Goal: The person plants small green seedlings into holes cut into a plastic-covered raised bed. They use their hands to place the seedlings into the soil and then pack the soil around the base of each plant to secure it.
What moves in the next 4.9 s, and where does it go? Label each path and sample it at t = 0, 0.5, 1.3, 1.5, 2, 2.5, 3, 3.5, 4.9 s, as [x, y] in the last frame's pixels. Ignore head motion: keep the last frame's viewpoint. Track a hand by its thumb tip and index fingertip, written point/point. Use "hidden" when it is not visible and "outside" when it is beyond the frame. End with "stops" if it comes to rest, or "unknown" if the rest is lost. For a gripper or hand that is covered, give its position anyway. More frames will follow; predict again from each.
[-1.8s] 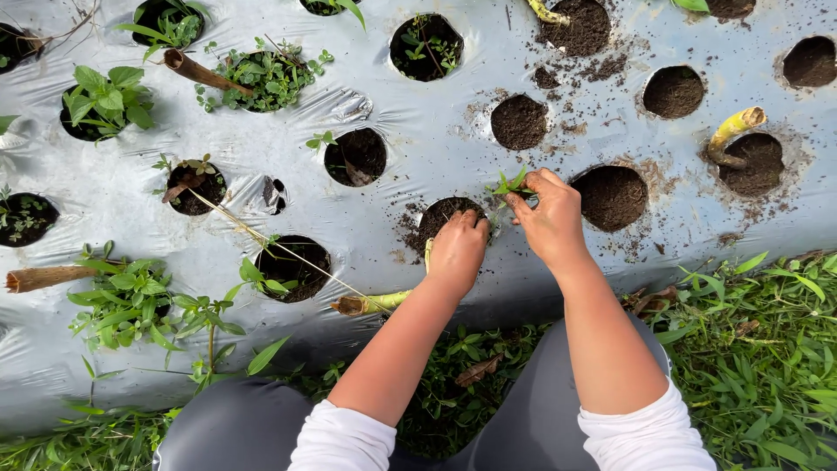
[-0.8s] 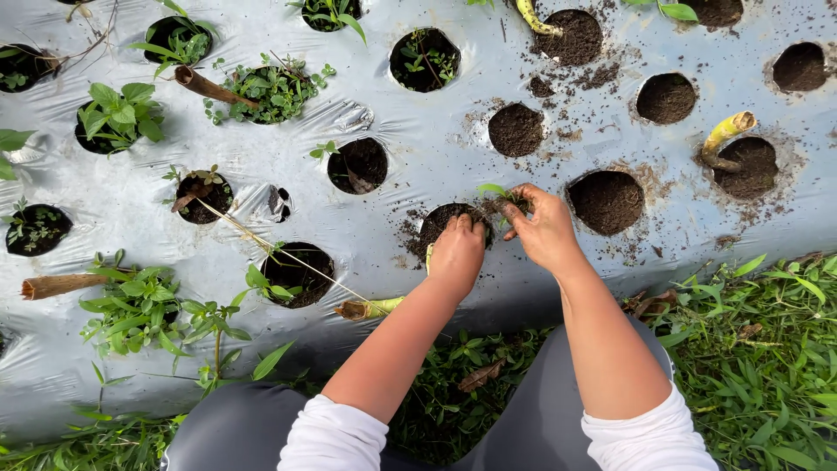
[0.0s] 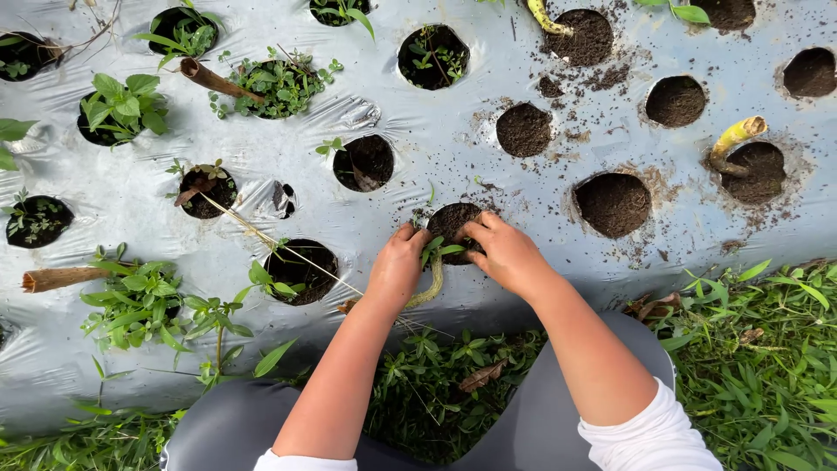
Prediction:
grassy green seedling with soil: [451, 249] [462, 203] [445, 234] [442, 243] [447, 244] [456, 218] [461, 225] [458, 237] [467, 230]
small green sprig: [430, 249] [424, 210] [415, 254] [416, 265] [425, 266] [412, 256] [426, 251] hidden hidden
left hand: [418, 252]/[428, 240] [412, 220]/[414, 199] [413, 264]/[409, 242] [416, 279]/[415, 258] [417, 272]/[425, 253] [410, 267]/[406, 244] [412, 260]/[417, 238] [433, 242]/[447, 229] [442, 242]/[451, 219]
right hand: [471, 258]/[466, 233] [474, 214]/[471, 199] [459, 250]/[452, 224] [461, 261]/[452, 236] [458, 262]/[456, 243] [465, 233]/[463, 215] [473, 247]/[468, 223] [484, 250]/[465, 236] [485, 242]/[477, 229]

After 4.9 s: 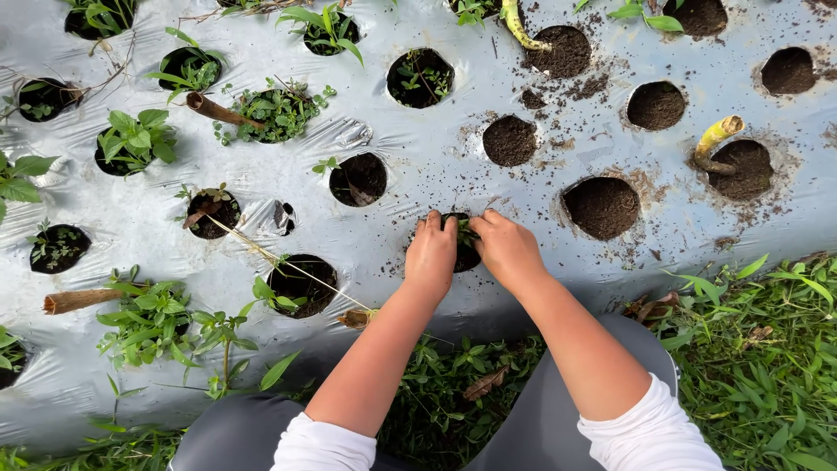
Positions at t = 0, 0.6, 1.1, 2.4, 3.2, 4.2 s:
grassy green seedling with soil: [466, 232] [485, 310] hidden hidden hidden hidden
small pale-leaved seedling: [326, 166] [326, 166] [326, 166] [326, 166] [326, 147] [352, 167]
left hand: [442, 244]/[450, 222] [463, 313]/[470, 305] [444, 307]/[454, 296] [343, 199]/[339, 190] [343, 210]/[335, 199] [344, 195]/[343, 174]
right hand: [484, 242]/[476, 230] [499, 314]/[484, 300] [465, 276]/[461, 260] [382, 173]/[387, 179] [352, 160]/[347, 141] [381, 173]/[382, 179]

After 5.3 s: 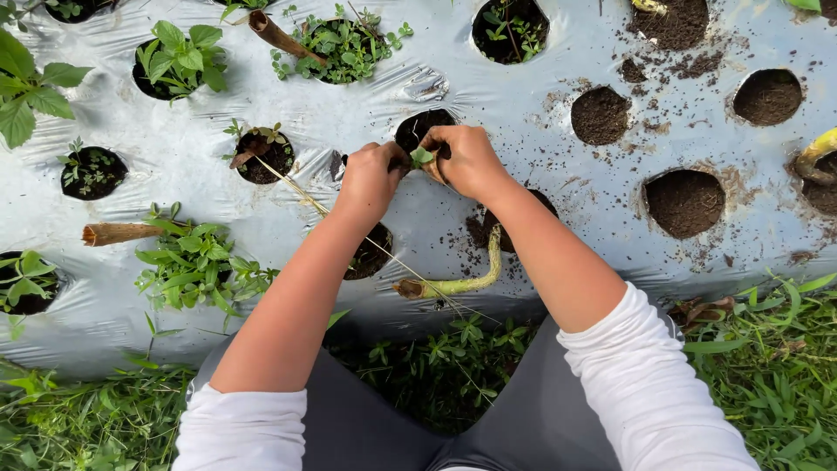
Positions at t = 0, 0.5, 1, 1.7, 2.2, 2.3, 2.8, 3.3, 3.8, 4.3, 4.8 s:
small pale-leaved seedling: [421, 157] [462, 318] hidden hidden hidden hidden hidden hidden hidden hidden hidden
thin reddish-stemmed weed clump: [511, 29] [511, 29] [511, 29] [511, 29] [511, 29] [511, 29] outside outside outside outside outside
left hand: [396, 172]/[398, 155] [437, 332]/[437, 327] [449, 270]/[459, 261] [445, 223]/[453, 208] [470, 56]/[472, 47] [468, 63]/[475, 55] [475, 45]/[472, 46] [483, 46]/[485, 41] [476, 84]/[475, 77] [471, 33]/[468, 28] [474, 30]/[478, 12]
right hand: [433, 157]/[419, 146] [476, 321]/[457, 309] [507, 262]/[495, 253] [530, 53]/[528, 52] [543, 46]/[540, 42] [540, 34]/[536, 20] [538, 26]/[530, 17] [554, 14]/outside outside [559, 28]/[558, 23] outside/[523, 7]

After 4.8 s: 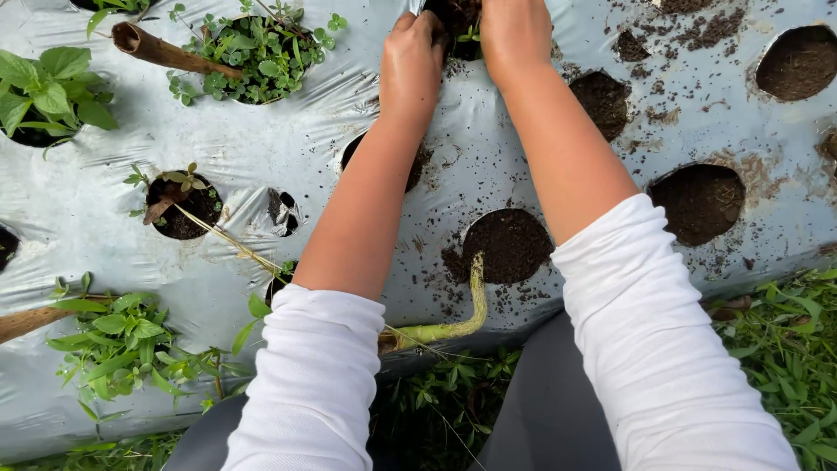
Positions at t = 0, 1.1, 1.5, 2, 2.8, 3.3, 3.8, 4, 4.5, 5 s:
thin reddish-stemmed weed clump: [468, 31] [456, 22] [480, 37] [473, 88] [455, 138] [452, 103] [430, 85] [423, 75] [453, 97] [444, 61]
left hand: [435, 48]/[437, 27] [445, 63]/[435, 19] [426, 46]/[434, 32] [465, 29]/[454, 30] [449, 135]/[448, 118] [425, 53]/[429, 43] [414, 69]/[405, 48] [403, 61]/[394, 38] [429, 40]/[424, 35] [426, 75]/[419, 49]
right hand: outside/[492, 14] [482, 18]/outside [500, 43]/[486, 23] [484, 106]/[486, 86] [473, 37]/[456, 2] [487, 33]/[480, 13] [445, 36]/[441, 39] [461, 22]/[464, 12] [467, 29]/[467, 28] [458, 53]/[465, 42]

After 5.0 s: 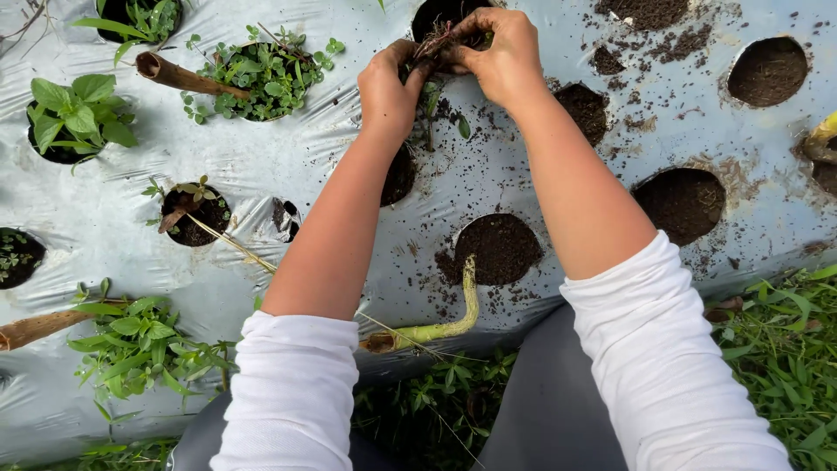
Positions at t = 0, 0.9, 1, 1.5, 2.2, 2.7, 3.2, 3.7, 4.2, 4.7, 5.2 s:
thin reddish-stemmed weed clump: [435, 59] [504, 176] [498, 176] [500, 176] [548, 321] hidden hidden hidden hidden hidden hidden
long thin dry stalk: [268, 266] [268, 266] [268, 266] [268, 266] [268, 266] [268, 266] [268, 266] [268, 266] [268, 266] [245, 284] [186, 318]
left hand: [419, 74]/[412, 51] [476, 193]/[481, 129] [472, 195]/[477, 148] [472, 165]/[486, 152] [517, 315]/[528, 308] [532, 400]/[547, 388] [414, 315]/[428, 308] [322, 262]/[323, 249] [321, 294]/[339, 289] [263, 245]/[278, 242] [235, 287]/[252, 261]
right hand: [448, 51]/[454, 41] [531, 200]/[537, 124] [507, 207]/[517, 145] [516, 189]/[513, 172] [553, 335]/[544, 310] [550, 323]/[541, 312] [501, 379]/[492, 364] [352, 190]/[347, 177] [389, 309]/[377, 301] [282, 332]/[289, 320] [277, 286]/[270, 276]

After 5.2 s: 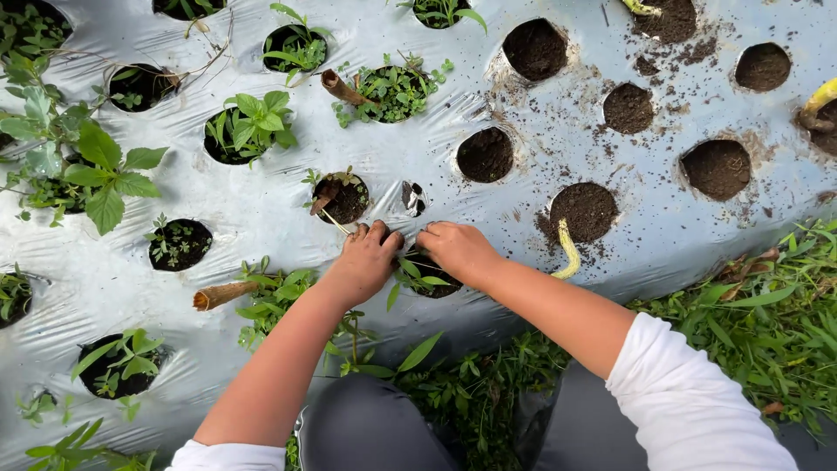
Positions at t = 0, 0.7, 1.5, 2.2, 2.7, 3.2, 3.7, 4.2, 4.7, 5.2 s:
long thin dry stalk: [392, 255] [520, 364] [476, 320] stops
green seedling with long pointed leaves: [412, 276] [412, 276] [420, 264] [411, 238] [473, 238] [469, 258] [479, 241] [448, 261] [436, 255] [436, 247]
left hand: [386, 258]/[395, 238] [454, 372]/[434, 370] [417, 283]/[418, 275] [414, 256]/[405, 243] [454, 237]/[456, 239] [442, 268]/[449, 270] [460, 253]/[464, 246] [429, 267]/[433, 258] [412, 260]/[421, 266] [413, 253]/[421, 250]
right hand: [429, 247]/[422, 240] [508, 342]/[494, 330] [468, 262]/[453, 254] [442, 241]/[450, 247] [479, 277]/[472, 271] [471, 235]/[464, 235] [496, 214]/[490, 208] [476, 255]/[478, 263] [464, 253]/[439, 250] [452, 249]/[444, 252]

